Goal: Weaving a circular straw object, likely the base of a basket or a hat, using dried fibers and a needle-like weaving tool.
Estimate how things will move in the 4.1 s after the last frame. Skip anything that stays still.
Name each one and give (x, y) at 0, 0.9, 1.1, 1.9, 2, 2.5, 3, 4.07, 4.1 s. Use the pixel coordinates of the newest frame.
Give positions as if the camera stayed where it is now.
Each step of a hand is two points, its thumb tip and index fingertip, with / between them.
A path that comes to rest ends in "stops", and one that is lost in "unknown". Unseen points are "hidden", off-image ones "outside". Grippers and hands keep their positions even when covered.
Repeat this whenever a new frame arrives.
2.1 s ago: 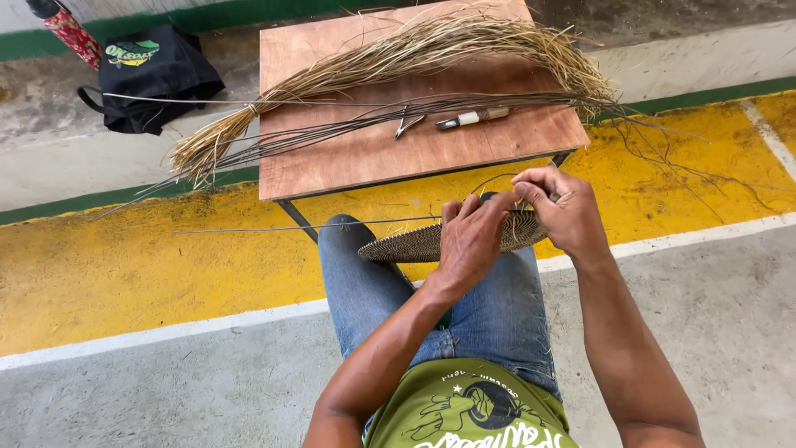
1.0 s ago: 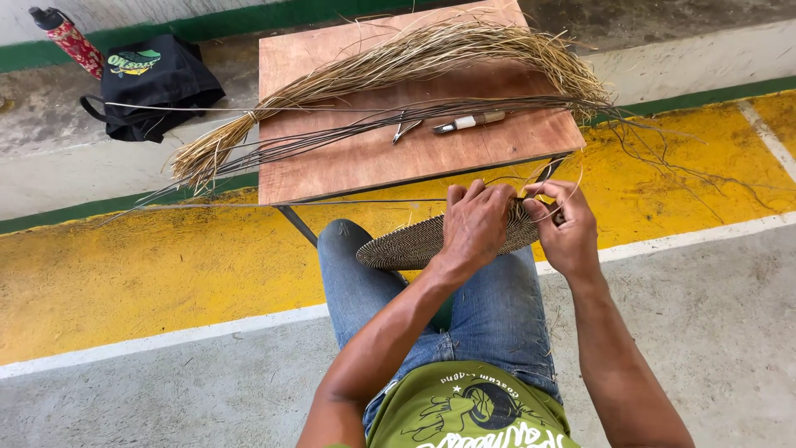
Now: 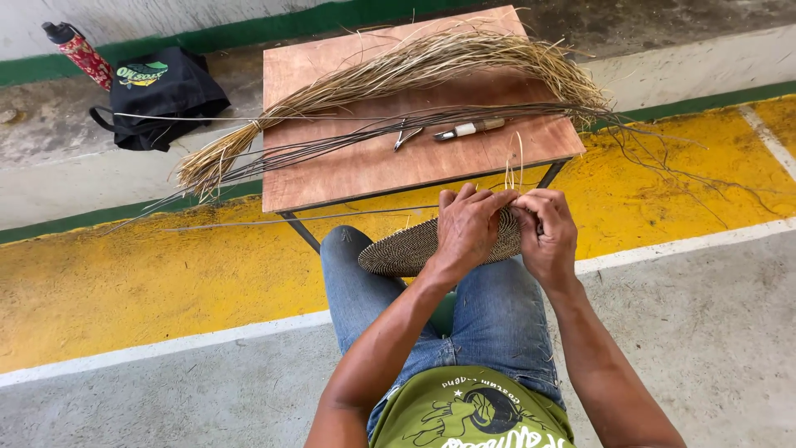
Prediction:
blue-handled weaving awl: (556, 225) (559, 251) hidden hidden hidden (719, 283) hidden hidden hidden
thin pale straw strand: (515, 159) (529, 135) (507, 178) (505, 134) (506, 142) (738, 292) (515, 236) (508, 208) (522, 212)
left hand: (499, 211)/(515, 191) (494, 210)/(508, 195) (495, 210)/(505, 196) (490, 213)/(507, 193) (492, 213)/(506, 193) (491, 214)/(509, 195) (494, 231)/(512, 207) (496, 214)/(496, 206) (496, 213)/(495, 205)
right hand: (516, 207)/(519, 201) (551, 203)/(550, 191) (515, 207)/(519, 198) (506, 210)/(517, 196) (503, 207)/(510, 197) (643, 214)/(645, 215) (507, 190)/(503, 186) (509, 203)/(508, 194) (514, 198)/(513, 186)

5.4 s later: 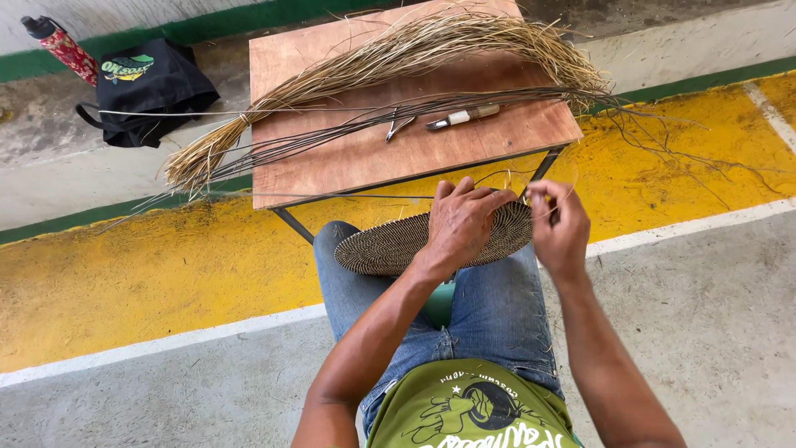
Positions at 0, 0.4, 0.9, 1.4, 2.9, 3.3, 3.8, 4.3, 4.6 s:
blue-handled weaving awl: (553, 217) (553, 250) (561, 238) (554, 199) hidden hidden (612, 228) (599, 252) (550, 235)
thin pale straw strand: (522, 189) (603, 181) (576, 148) (526, 126) (486, 159) (507, 174) (573, 195) (513, 264) (512, 235)
left hand: (495, 210)/(514, 194) (496, 212)/(512, 194) (495, 220)/(513, 203) (491, 224)/(516, 204) (489, 212)/(506, 187) (490, 215)/(504, 187) (490, 211)/(508, 187) (487, 216)/(504, 200) (489, 217)/(498, 197)
right hand: (524, 198)/(524, 191) (549, 206)/(549, 204) (566, 184)/(571, 183) (549, 131)/(544, 126) (527, 207)/(534, 206) (499, 216)/(505, 200) (686, 177)/(680, 193) (644, 182)/(627, 179) (537, 178)/(535, 172)

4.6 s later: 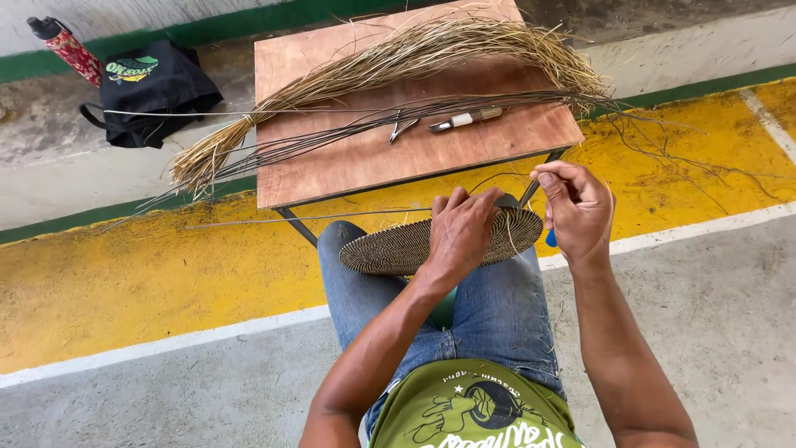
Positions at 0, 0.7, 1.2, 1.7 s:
round woven straw base: (442, 243) (439, 245) (439, 246) (435, 258)
blue-handled weaving awl: (553, 234) (549, 247) (554, 220) (551, 259)
thin pale straw strand: (515, 234) (518, 250) (510, 235) (521, 278)
left hand: (493, 215)/(502, 196) (485, 229)/(497, 205) (489, 227)/(485, 218) (453, 274)/(432, 270)
right hand: (540, 177)/(539, 171) (529, 189)/(529, 185) (524, 211)/(517, 206) (517, 250)/(519, 244)

